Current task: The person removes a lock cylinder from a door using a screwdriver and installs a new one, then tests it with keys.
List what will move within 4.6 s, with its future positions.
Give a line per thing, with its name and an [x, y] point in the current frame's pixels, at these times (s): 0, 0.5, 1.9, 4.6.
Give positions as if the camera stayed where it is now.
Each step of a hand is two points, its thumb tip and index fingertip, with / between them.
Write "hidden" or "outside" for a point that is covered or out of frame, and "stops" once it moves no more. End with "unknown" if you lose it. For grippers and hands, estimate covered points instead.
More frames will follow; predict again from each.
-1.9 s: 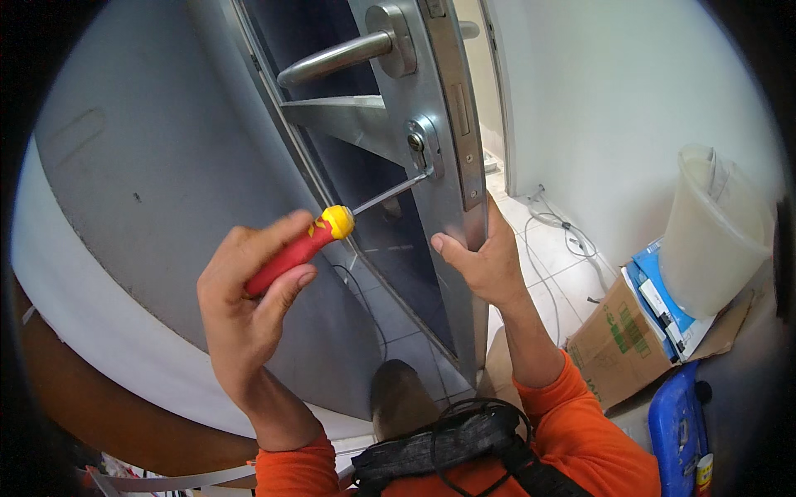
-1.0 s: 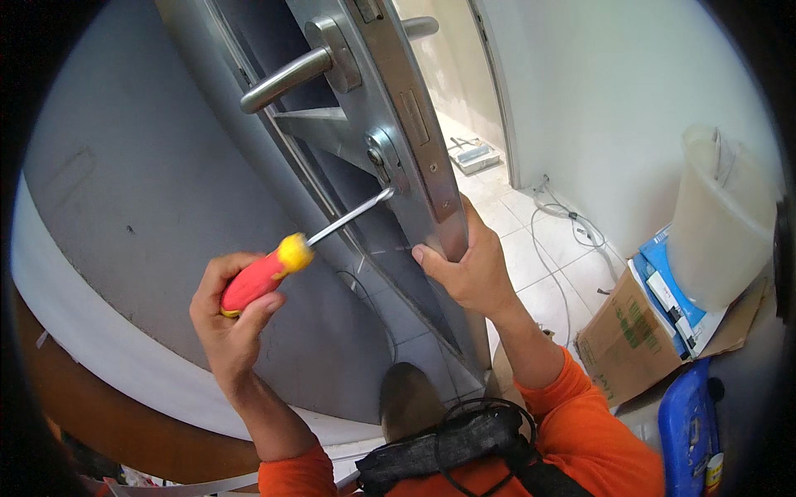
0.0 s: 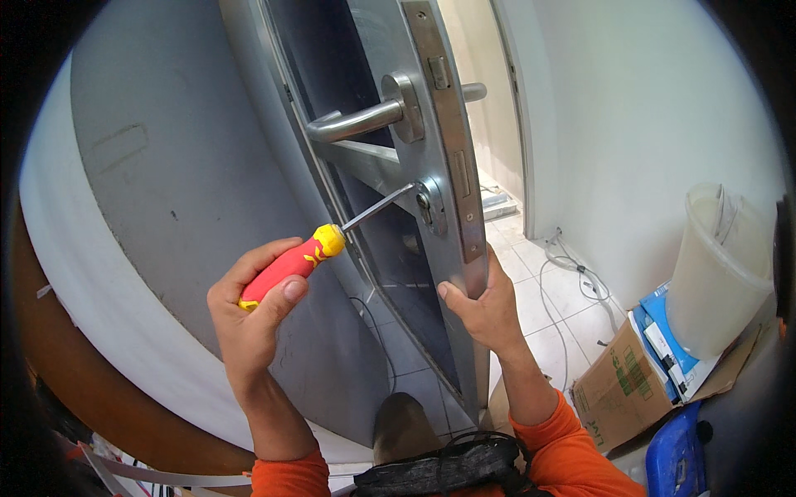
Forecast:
metal-framed door: [408, 221] [409, 221] [409, 220] [426, 235]
left hand: [306, 280]/[292, 246] [261, 238]/[301, 250] [313, 257]/[319, 245] [299, 241]/[306, 224]
right hand: [445, 286]/[464, 235] [446, 286]/[463, 235] [448, 284]/[463, 236] [683, 467]/[685, 450]

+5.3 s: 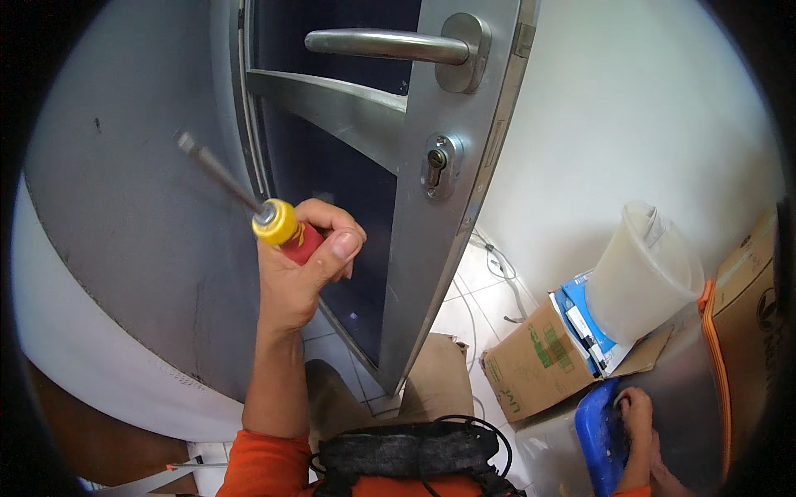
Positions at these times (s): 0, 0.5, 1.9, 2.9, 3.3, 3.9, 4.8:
red and yellow screwdriver: [274, 221] [316, 247] [335, 161] [320, 128] [281, 217] [401, 292] [366, 332]
metal-framed door: [386, 186] [386, 186] [386, 186] [399, 216] [399, 198] [374, 177] [335, 194]
oval steel keyhole cover: hidden [515, 261] [432, 150] [445, 156] [350, 176] stops
oval steel keyhole cover: hidden [520, 314] [464, 300] [472, 274] [467, 251] [450, 150] [400, 158]
left hand: [351, 235]/[349, 231] [400, 264]/[407, 241] [431, 178]/[389, 129] [420, 183]/[396, 147] [380, 191]/[360, 160] [421, 258]/[345, 185] [395, 274]/[289, 211]
right hand: [625, 400]/[625, 396] [520, 255]/[522, 237] [457, 231]/[493, 190] [432, 232]/[427, 205] [476, 187]/[457, 196] [467, 128]/[437, 119] [411, 163]/[389, 123]

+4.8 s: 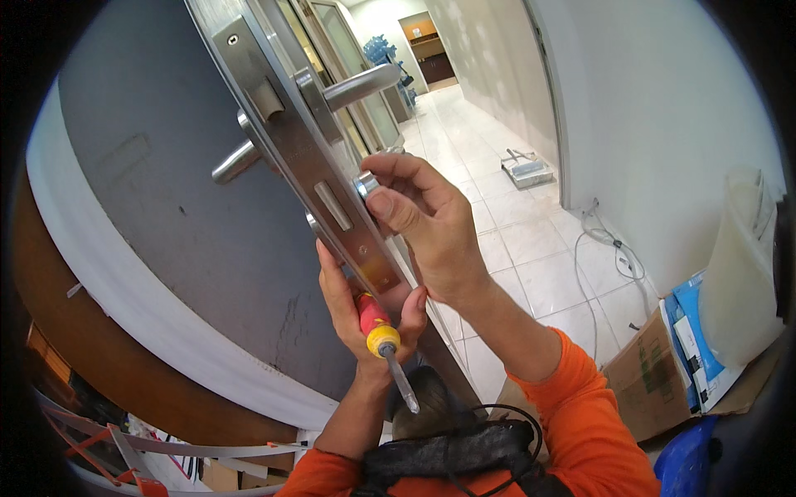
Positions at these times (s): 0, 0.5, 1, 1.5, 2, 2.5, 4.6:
red and yellow screwdriver: [383, 342] [386, 341] [383, 345] [367, 352] [376, 351] [322, 336] hidden
metal-framed door: [346, 230] [351, 231] [348, 233] [336, 244] [355, 243] [520, 279] [520, 279]
oval steel keyhole cover: [371, 194] [375, 196] [370, 199] [357, 214] [369, 212] [368, 206] hidden
left hand: [422, 291]/[316, 247] [419, 294]/[318, 245] [413, 295]/[316, 248] [404, 302]/[304, 257] [416, 299]/[308, 246] [358, 292]/[296, 241] [418, 336]/[416, 324]
right hand: [372, 198]/[369, 160] [386, 198]/[374, 166] [377, 202]/[364, 166] [375, 155]/[341, 151] [334, 124]/[310, 138] [371, 162]/[369, 162] [545, 379]/[549, 384]

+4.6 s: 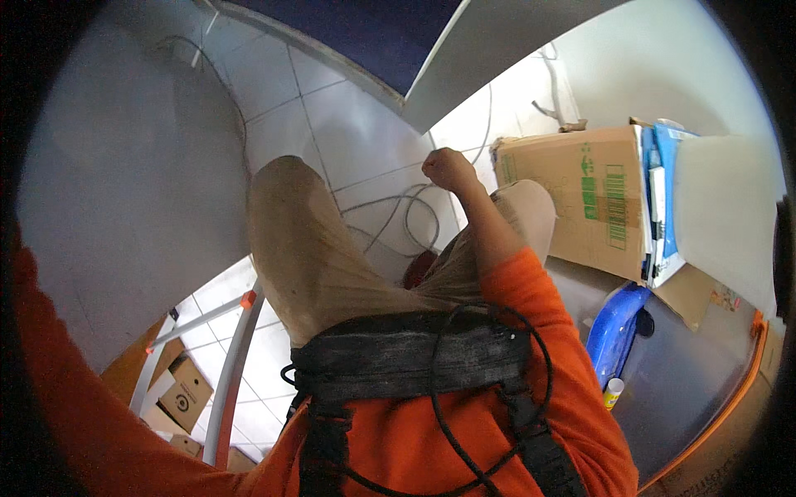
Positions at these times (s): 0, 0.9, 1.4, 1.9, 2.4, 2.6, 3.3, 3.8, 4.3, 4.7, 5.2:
left hand: [201, 214]/[194, 171] [377, 106]/[357, 96] unknown
right hand: [430, 164]/[434, 169] [487, 323]/[485, 321] [574, 435]/[577, 424] outside unknown

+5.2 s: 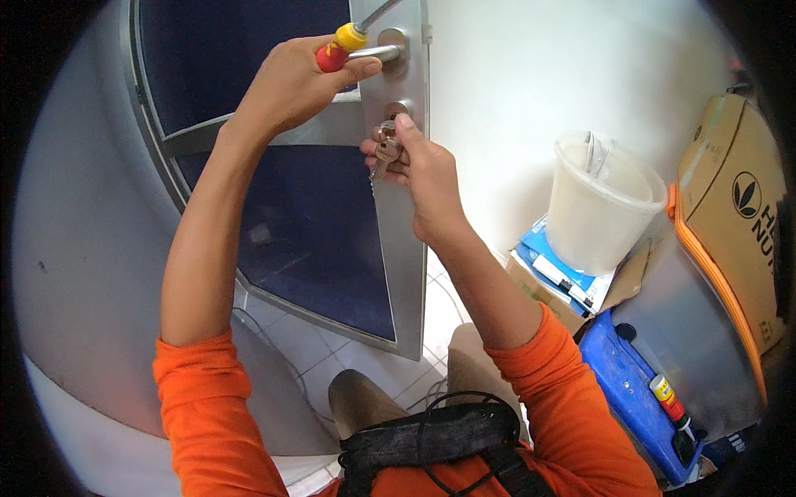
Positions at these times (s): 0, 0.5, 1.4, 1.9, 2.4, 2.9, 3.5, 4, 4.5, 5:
red and yellow screwdriver: [350, 37] [312, 46] [303, 46] [274, 54] [129, 127] [64, 181] [43, 215] [34, 236] [37, 231] [42, 226]
metal-framed door: [331, 193] [306, 212] [287, 204] [302, 171] [258, 203] [186, 234] [176, 260] [187, 270] [203, 264] [223, 254]
bunch of keys: [387, 147] [332, 185] [362, 169] [321, 277] [373, 147] [298, 173] [274, 198] [257, 211] [288, 201] [273, 196]
left hand: [376, 74]/[344, 71] [353, 80]/[322, 74] [349, 77]/[319, 78] [331, 78]/[304, 85] [194, 120]/[197, 128] [89, 172]/[129, 160] [67, 194]/[104, 184] [64, 214]/[99, 192] [74, 212]/[105, 189] [80, 199]/[113, 181]
right hand: [401, 115]/[374, 137] [353, 126]/[319, 142] [393, 129]/[362, 133] [337, 233]/[306, 232] [387, 150]/[372, 140] [331, 165]/[321, 159] [316, 192]/[312, 193] [278, 216]/[252, 178] [265, 201]/[274, 220] [279, 185]/[294, 179]

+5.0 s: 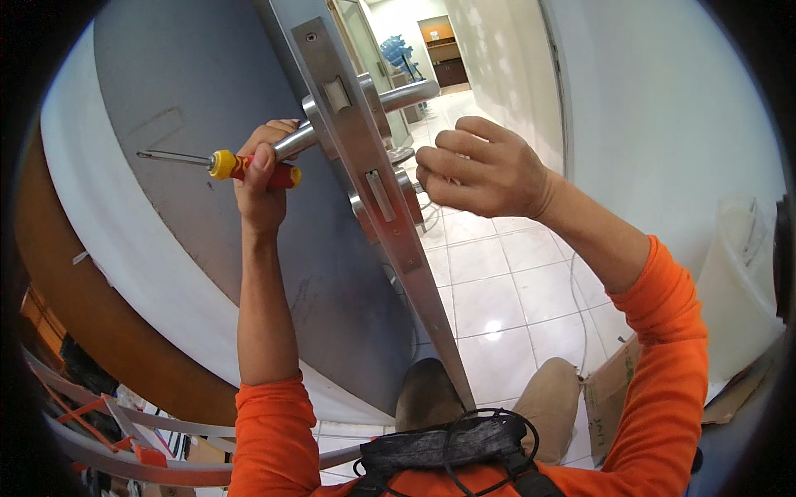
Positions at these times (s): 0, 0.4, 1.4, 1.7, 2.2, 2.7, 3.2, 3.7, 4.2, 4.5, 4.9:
red and yellow screwdriver: [223, 164] [229, 157] [383, 90] [432, 91] [423, 117] [427, 121] [426, 126] [507, 109] [521, 102] [521, 109] [522, 103]
metal-framed door: [386, 217] [390, 213] [487, 116] [491, 64] [427, 77] [413, 76] [404, 74] [460, 44] [472, 38] stops
bunch of keys: [422, 188] [447, 186] hidden hidden [542, 164] [537, 171] [613, 203] [526, 186] [537, 179] stops
left hand: [260, 155]/[291, 146] [268, 149]/[297, 146] [444, 92]/[434, 103] [491, 102]/[470, 103] [463, 131]/[444, 129] [460, 132]/[444, 133] [458, 135]/[446, 138] [526, 111]/[501, 124] [539, 104]/[514, 117] [535, 112]/[513, 122] [538, 105]/[514, 117]
right hand: [430, 180]/[441, 179] [424, 160]/[431, 192] [549, 134]/[543, 130] [563, 145]/[555, 136] [533, 155]/[538, 174] [528, 163]/[541, 178] [614, 199]/[608, 208] [532, 183]/[519, 190] [538, 176]/[526, 176] stops

